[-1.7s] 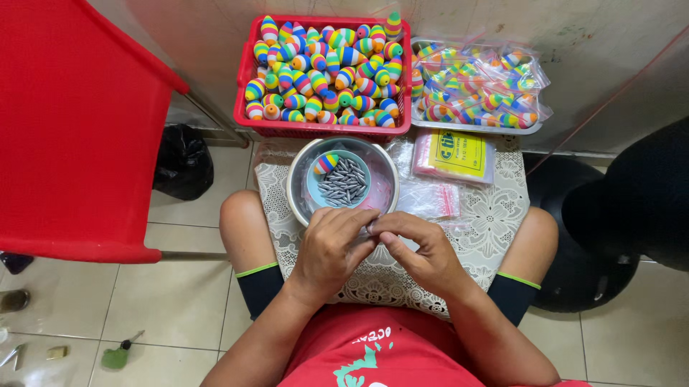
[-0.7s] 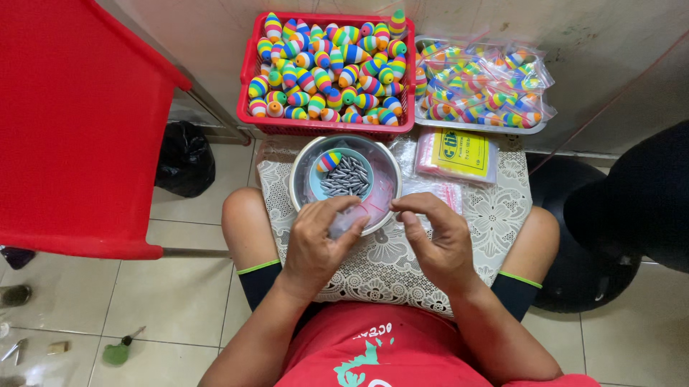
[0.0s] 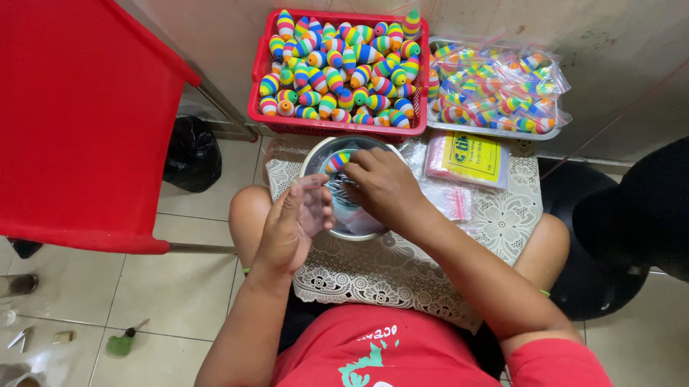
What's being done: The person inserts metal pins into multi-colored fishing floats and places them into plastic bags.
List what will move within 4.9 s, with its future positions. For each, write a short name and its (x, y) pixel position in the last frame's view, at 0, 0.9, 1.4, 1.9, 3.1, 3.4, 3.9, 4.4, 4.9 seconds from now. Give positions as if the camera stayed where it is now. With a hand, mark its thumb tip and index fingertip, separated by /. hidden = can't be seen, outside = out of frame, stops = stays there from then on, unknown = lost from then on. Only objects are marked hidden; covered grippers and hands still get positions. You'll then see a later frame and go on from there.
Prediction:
small clear zip bag: (312, 204) (329, 211) (366, 211) (382, 210) (376, 219) (379, 220) (374, 216) (381, 222) (382, 222)
rainbow striped fishing float: (337, 162) (354, 155) (391, 190) (388, 203) (374, 222) (370, 218) (362, 214) (372, 218) (380, 224)
left hand: (293, 184)/(325, 177) (335, 206)/(349, 188) (394, 216)/(376, 174) (400, 215)/(397, 182) (362, 204)/(363, 200) (371, 209)/(368, 204) (380, 220)/(371, 202) (382, 215)/(380, 204) (376, 209)/(370, 198)
right hand: (347, 183)/(347, 172) (350, 162)/(341, 143) (397, 196)/(406, 176) (378, 213)/(386, 211) (395, 219)/(390, 217) (398, 221)/(395, 218) (401, 220)/(398, 220) stops

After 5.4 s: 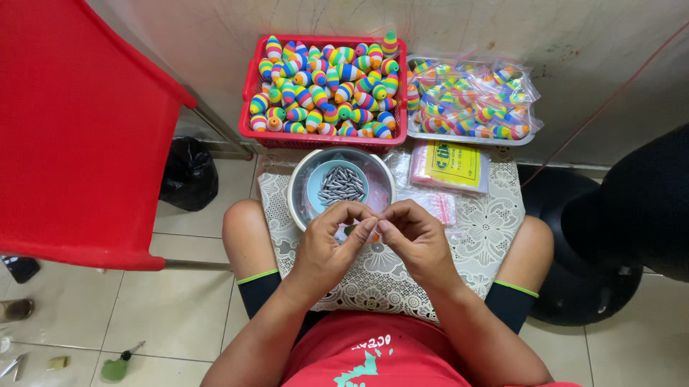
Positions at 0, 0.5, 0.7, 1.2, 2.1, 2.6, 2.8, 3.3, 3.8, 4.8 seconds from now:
small clear zip bag: (369, 229) (365, 228) (363, 227) (361, 222) (359, 229) (356, 226) (355, 226) (355, 231) (360, 243) (363, 248)
rainbow striped fishing float: (363, 233) (361, 236) (359, 232) (353, 228) (349, 231) (347, 229) (346, 229) (347, 234) (356, 246) (361, 251)
left hand: (375, 220)/(373, 224) (373, 220)/(373, 222) (366, 217)/(366, 220) (348, 208)/(351, 212) (376, 229)/(373, 224) (371, 223)/(369, 222) (372, 227)/(366, 224) (367, 228)/(362, 231) (351, 231)/(345, 235) (366, 242)/(364, 245)
right hand: (376, 224)/(377, 219) (373, 227)/(372, 224) (372, 227)/(372, 222) (377, 226)/(380, 222) (376, 229)/(379, 227) (374, 229)/(371, 226) (373, 229)/(368, 226) (376, 234)/(373, 235) (381, 244)/(378, 245) (373, 252)/(372, 251)

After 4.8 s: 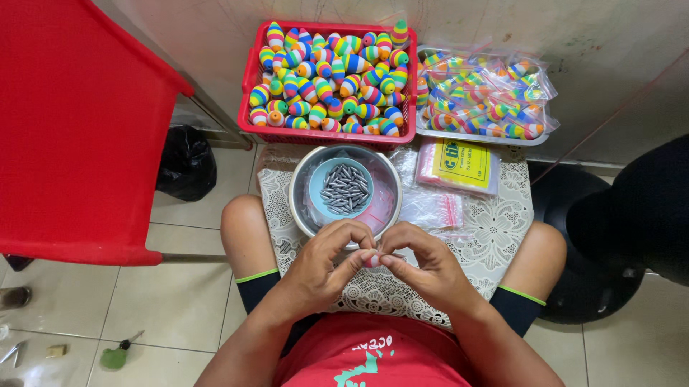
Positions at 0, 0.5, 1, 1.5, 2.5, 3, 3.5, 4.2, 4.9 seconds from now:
small clear zip bag: (369, 256) (368, 251) (375, 249) (375, 229) (452, 97) (427, 109) (428, 105) (426, 114) (424, 108)
rainbow striped fishing float: (367, 259) (363, 250) (366, 238) (369, 227) (448, 98) (436, 121) (437, 120) hidden hidden
left hand: (372, 251)/(370, 254) (357, 240)/(353, 242) (375, 251)/(369, 252) (384, 242)/(378, 217) (330, 225)/(324, 201) (320, 225)/(316, 200) (322, 223)/(316, 199) (319, 221)/(313, 197) (323, 226)/(318, 201)
right hand: (379, 259)/(378, 258) (382, 257)/(385, 258) (377, 255)/(379, 255) (396, 228)/(397, 226) (458, 87)/(469, 103) (426, 99)/(424, 100) (418, 95)/(411, 87) (432, 126)/(411, 121) (424, 119)/(419, 112)

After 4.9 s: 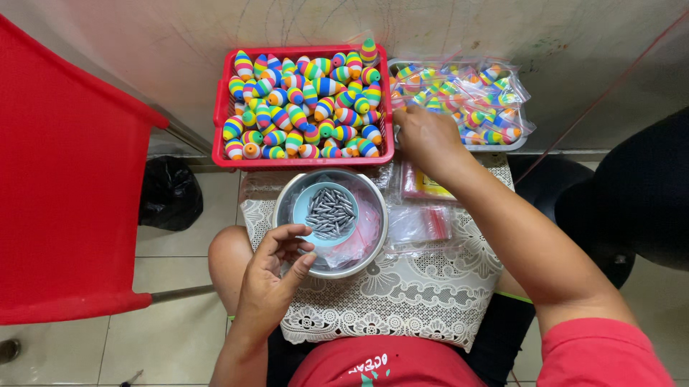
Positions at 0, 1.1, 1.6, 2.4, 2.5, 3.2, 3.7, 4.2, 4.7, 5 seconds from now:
small clear zip bag: (403, 120) (403, 121) (412, 136) stops
small clear zip bag: hidden hidden (356, 243) (346, 252) (336, 246) (350, 240) (359, 231) (358, 249) (375, 258) (375, 261)
left hand: (311, 256)/(304, 231) (311, 259)/(305, 233) (281, 254)/(271, 231) (307, 267)/(292, 241) (325, 260)/(309, 224) (344, 227)/(349, 226) (339, 230)/(349, 224) (367, 268)/(347, 219) (379, 262)/(368, 243) (380, 267)/(369, 245)
right hand: (404, 131)/(398, 124) (394, 135)/(402, 137) (412, 135)/(401, 125) (358, 245)/(359, 239) (359, 241)/(353, 234) (370, 223)/(366, 217) (379, 216)/(377, 221) (374, 223)/(389, 249) (419, 233)/(395, 220) (388, 268)/(399, 230)

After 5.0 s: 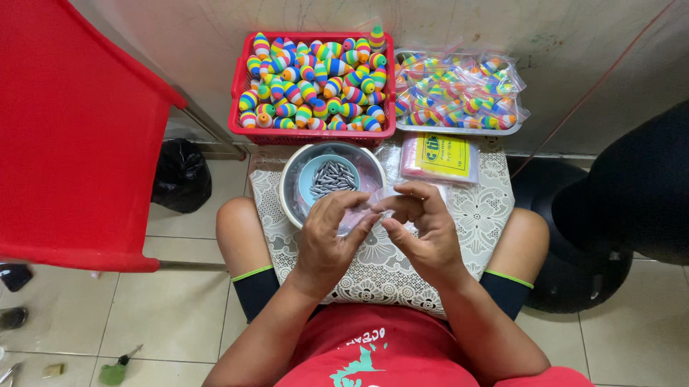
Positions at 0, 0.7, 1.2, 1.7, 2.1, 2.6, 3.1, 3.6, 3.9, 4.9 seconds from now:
small clear zip bag: (371, 204) (370, 208) (370, 210) (373, 208) (367, 202) (370, 217) (360, 213) (346, 205) (322, 184) (300, 179)
left hand: (376, 217)/(367, 196) (351, 205)/(354, 213) (351, 207)/(351, 210) (359, 212)/(357, 211) (364, 222)/(343, 183) (379, 223)/(378, 203) (372, 218)/(368, 200) (366, 208)/(359, 193) (336, 189)/(335, 179) (295, 171)/(317, 167)
right hand: (384, 221)/(396, 187) (394, 213)/(390, 212) (389, 214)/(386, 213) (393, 210)/(390, 213) (392, 210)/(389, 208) (379, 224)/(367, 220) (371, 229)/(358, 212) (381, 206)/(369, 201) (394, 183)/(382, 181) (336, 189)/(357, 217)

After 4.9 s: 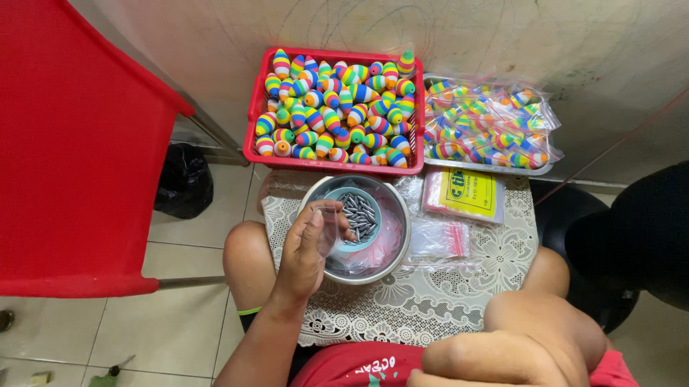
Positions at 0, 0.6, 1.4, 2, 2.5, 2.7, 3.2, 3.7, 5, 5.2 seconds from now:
small clear zip bag: (326, 229) (325, 224) (322, 220) (345, 233) (366, 253) (371, 264) (385, 272) (387, 259) stops
rainbow striped fishing float: hidden (378, 122) (376, 107) (402, 171) (401, 228) (395, 238) (402, 255) (387, 259) (376, 252) (373, 254)
left hand: (318, 215)/(340, 209) (326, 225)/(338, 203) (319, 222)/(332, 201) (365, 242)/(344, 207) (388, 260)/(366, 229) (395, 266)/(380, 236) (413, 274)/(401, 244) (405, 278)/(358, 213) (396, 269)/(383, 231) (395, 268)/(382, 235)
right hand: (391, 290)/(404, 306) (393, 134)/(377, 113) (392, 126)/(381, 109) (398, 192)/(399, 147) (394, 244)/(420, 213) (396, 251)/(417, 230) (393, 266)/(420, 251) (410, 266)/(406, 270) (408, 267)/(394, 266) (405, 271)/(394, 268)

